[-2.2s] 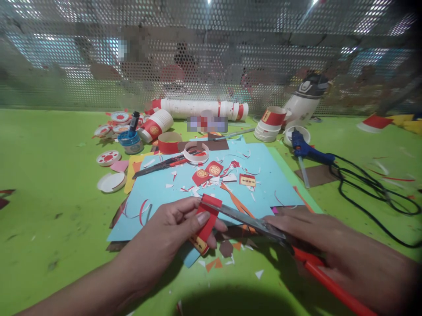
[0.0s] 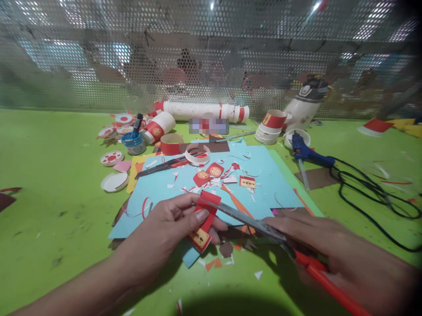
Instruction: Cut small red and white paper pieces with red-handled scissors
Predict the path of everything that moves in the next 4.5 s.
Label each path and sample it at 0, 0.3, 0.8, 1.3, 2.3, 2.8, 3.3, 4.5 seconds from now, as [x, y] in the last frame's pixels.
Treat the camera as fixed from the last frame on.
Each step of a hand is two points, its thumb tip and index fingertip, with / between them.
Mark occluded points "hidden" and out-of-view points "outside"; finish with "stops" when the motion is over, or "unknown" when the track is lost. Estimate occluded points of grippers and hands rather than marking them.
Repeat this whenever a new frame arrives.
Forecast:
red-handled scissors: [284, 241] [284, 240] [283, 242] [281, 242] [280, 198] [271, 190] [269, 189] [266, 197]
red paper piece with yellow label: [204, 220] [204, 221] [204, 222] [202, 226] [172, 183] [170, 165] [216, 175] [216, 175]
left hand: [210, 211]/[220, 214] [212, 212]/[222, 216] [211, 211]/[221, 221] [209, 213]/[219, 226] [177, 179]/[179, 163] [183, 164]/[178, 152] unknown
right hand: [284, 257]/[258, 233] [284, 260]/[260, 234] [283, 261]/[267, 253] [282, 258]/[255, 236] [275, 211]/[269, 204] [267, 201]/[265, 190] [266, 197]/[265, 188] [276, 209]/[260, 193]

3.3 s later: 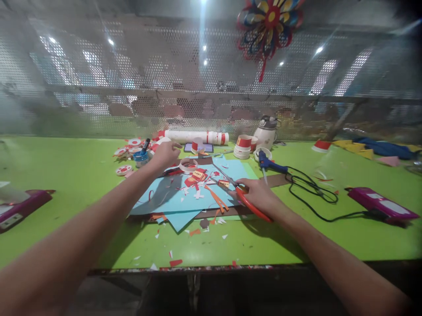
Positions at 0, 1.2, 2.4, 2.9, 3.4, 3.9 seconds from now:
red-handled scissors: [236, 185] [234, 191] [216, 166] [215, 172] [222, 168] [230, 165]
small red and white paper strip: hidden hidden [200, 177] [204, 185] [206, 187] [208, 183]
right hand: [233, 190]/[235, 186] [240, 197]/[231, 189] [210, 181]/[208, 182] [208, 188]/[205, 184] [212, 183]/[210, 173] [218, 181]/[218, 168]

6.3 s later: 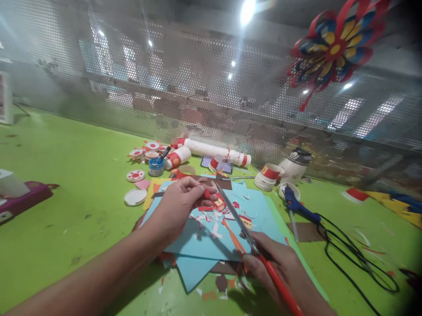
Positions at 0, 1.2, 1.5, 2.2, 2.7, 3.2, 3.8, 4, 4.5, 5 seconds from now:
red-handled scissors: [251, 242] [267, 245] [267, 253] [270, 219] [268, 224] [262, 228] [258, 228] [257, 228] [246, 251] [243, 255]
small red and white paper strip: [207, 193] hidden hidden [245, 233] [242, 231] [241, 228] [219, 210] [208, 187] [198, 179] [206, 184]
left hand: [210, 186]/[202, 192] [259, 305]/outside outside [251, 238]/[252, 245] [246, 237]/[244, 243] [242, 230]/[240, 240] [225, 205]/[222, 211] [212, 187]/[210, 190] [202, 176]/[199, 180] [207, 181]/[207, 186]
right hand: [244, 254]/[241, 247] [264, 290]/[249, 249] [273, 309]/[250, 271] [253, 226]/[255, 213] [250, 231]/[251, 219] [248, 240]/[246, 227] [247, 235]/[244, 224] [249, 237]/[242, 226] [241, 269]/[235, 255] [237, 281]/[234, 263]

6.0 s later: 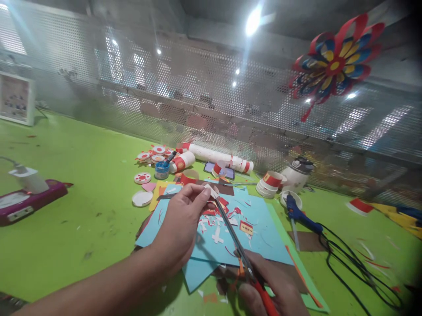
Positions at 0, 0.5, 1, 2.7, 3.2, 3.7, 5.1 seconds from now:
red-handled scissors: [247, 265] [247, 265] [246, 265] [252, 265] stops

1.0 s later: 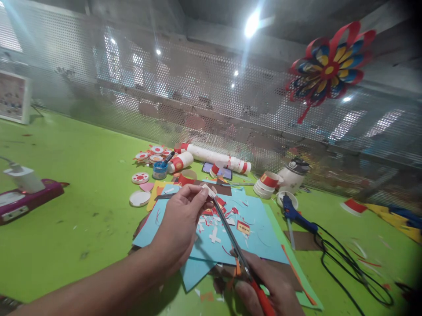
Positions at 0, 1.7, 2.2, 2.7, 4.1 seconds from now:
red-handled scissors: [243, 263] [248, 263] stops
right hand: [237, 283]/[229, 256] [254, 288]/[228, 273] unknown

